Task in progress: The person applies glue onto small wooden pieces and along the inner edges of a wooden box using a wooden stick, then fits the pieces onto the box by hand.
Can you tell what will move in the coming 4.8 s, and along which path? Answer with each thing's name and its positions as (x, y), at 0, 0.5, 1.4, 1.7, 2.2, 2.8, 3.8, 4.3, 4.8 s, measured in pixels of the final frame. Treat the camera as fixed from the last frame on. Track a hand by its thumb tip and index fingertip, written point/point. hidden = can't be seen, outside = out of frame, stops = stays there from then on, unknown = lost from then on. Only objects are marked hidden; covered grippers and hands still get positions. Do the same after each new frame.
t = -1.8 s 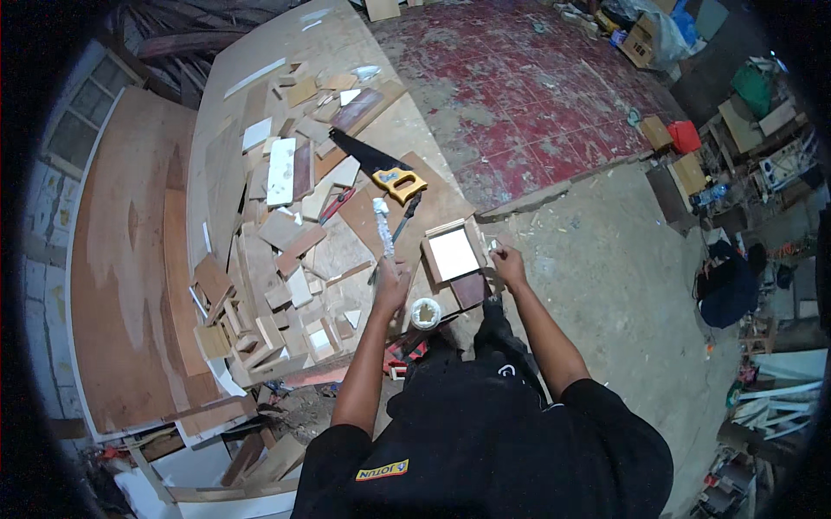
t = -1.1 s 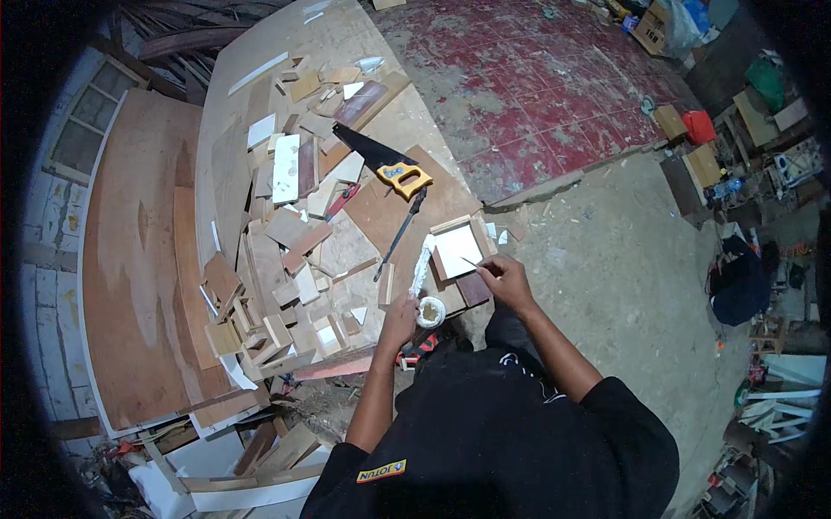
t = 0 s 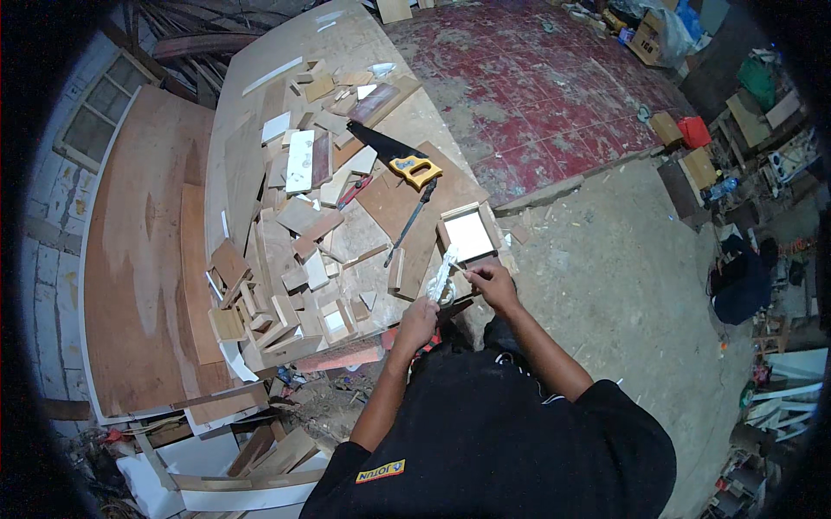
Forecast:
glue-coated wooden stick: (443, 274) (444, 275) (447, 281) (449, 280) (451, 282) (448, 280) (453, 283) (444, 282) (427, 281)
thin small wooden stick: (461, 269) (471, 269) (465, 272) (467, 274) (468, 275) (475, 264) stops
left hand: (432, 303)/(432, 310) (432, 303)/(434, 312) (435, 307)/(437, 316) (436, 306)/(439, 316) (439, 307)/(441, 318) (437, 307)/(439, 318) (442, 308)/(446, 320) (435, 311)/(441, 321) (420, 313)/(425, 320)
right hand: (468, 276)/(469, 276) (479, 275)/(479, 277) (471, 275)/(471, 282) (475, 278)/(478, 278) (473, 279)/(474, 282) (482, 269)/(482, 266) stops

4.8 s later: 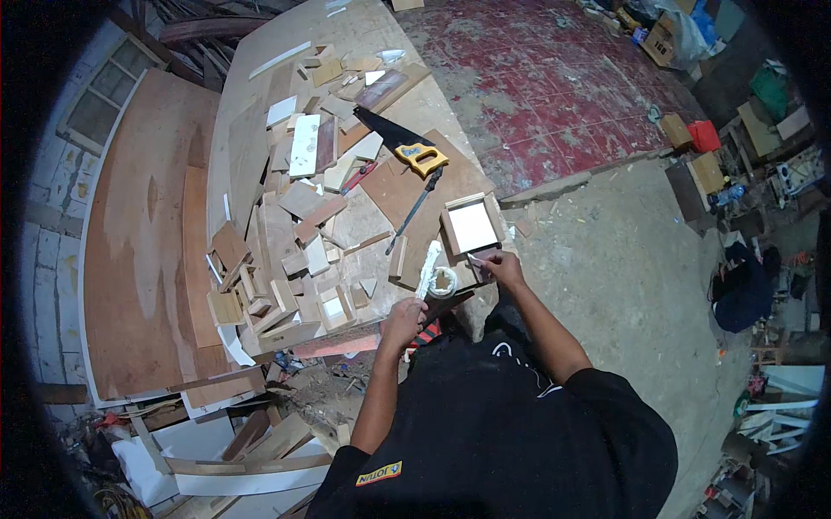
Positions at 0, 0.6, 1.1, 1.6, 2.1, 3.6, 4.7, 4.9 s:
thin small wooden stick: (475, 258) (484, 254) (489, 247) stops
right hand: (482, 263)/(484, 261) (489, 254)/(489, 256) (497, 244)/(498, 249) stops

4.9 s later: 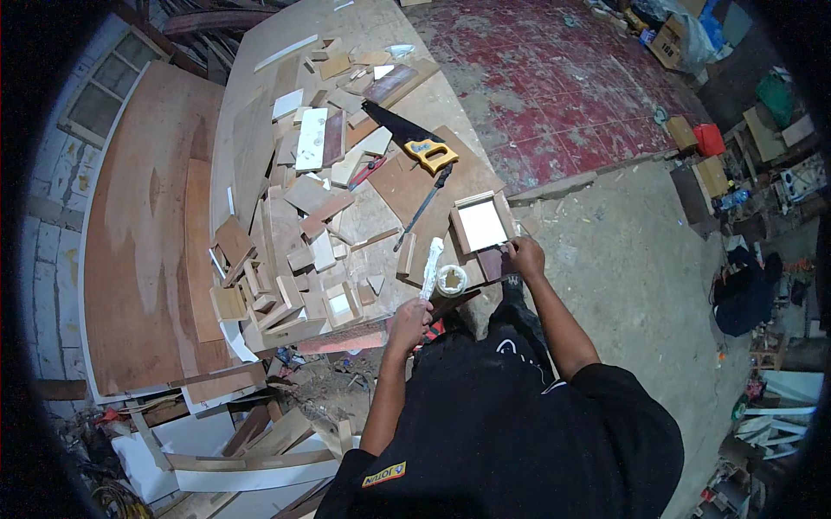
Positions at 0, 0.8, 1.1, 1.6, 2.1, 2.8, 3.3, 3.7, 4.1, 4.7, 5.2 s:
glue-coated wooden stick: (430, 269) (424, 271) (421, 274) (420, 273) (425, 269) (417, 271) (412, 272) (417, 269) stops
thin small wooden stick: (503, 247) (488, 251) (481, 253) (496, 248) (504, 245) (490, 248) (499, 247) (508, 246) (504, 248) (496, 250) (498, 251)
right hand: (509, 246)/(513, 246) (494, 248)/(495, 247) (487, 251)/(489, 249) (497, 251)/(501, 250) (510, 246)/(512, 245) (494, 245)/(496, 244) (501, 247)/(506, 246) (514, 248)/(514, 252) (511, 246)/(509, 250) (504, 249)/(504, 253) (501, 251)/(505, 249)

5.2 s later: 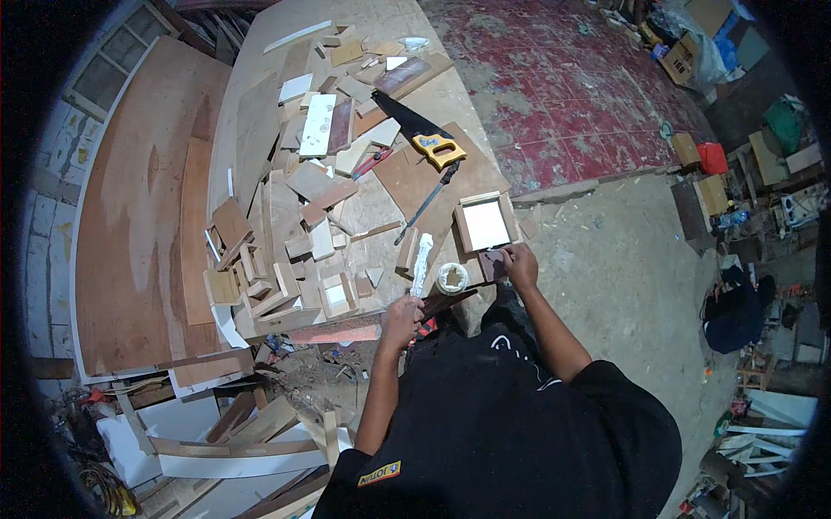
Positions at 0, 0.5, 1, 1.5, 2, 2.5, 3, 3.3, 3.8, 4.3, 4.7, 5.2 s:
thin small wooden stick: (500, 252) (497, 248) (510, 243) (501, 248) (513, 248) (512, 245) (514, 243) (512, 243) (513, 241) (517, 246) (507, 244) (504, 247)
right hand: (503, 252)/(507, 250) (501, 246)/(504, 246) (516, 246)/(517, 243) (508, 250)/(509, 248) (518, 254)/(518, 250) (516, 248)/(515, 243) (518, 242)/(520, 237) (517, 242)/(520, 238) (517, 242)/(521, 240) (522, 249)/(525, 247) (511, 245)/(513, 242) (509, 246)/(511, 244)

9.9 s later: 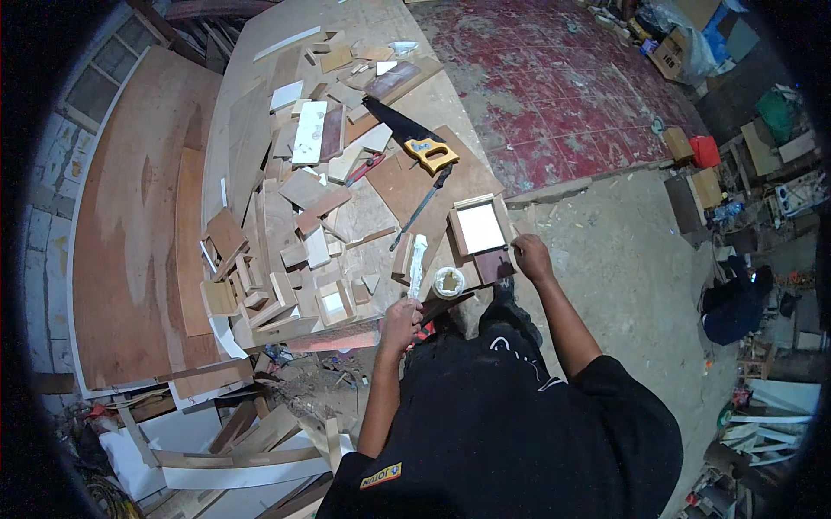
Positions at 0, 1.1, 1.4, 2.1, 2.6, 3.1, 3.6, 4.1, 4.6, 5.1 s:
glue-coated wooden stick: (417, 266) (417, 268) (415, 269) (424, 265) (415, 269) (405, 274) stops
thin small wooden stick: (510, 245) (493, 237) (492, 235) (511, 255) (507, 242) (499, 244) (485, 251) (498, 247) (481, 250) (495, 245)
right hand: (517, 248)/(515, 244) (503, 237)/(499, 236) (503, 235)/(497, 231) (517, 255)/(519, 251) (512, 237)/(512, 238) (502, 240)/(501, 238) (487, 246)/(487, 243) (501, 247)/(502, 242) (487, 248)/(484, 244) (500, 244)/(497, 241)

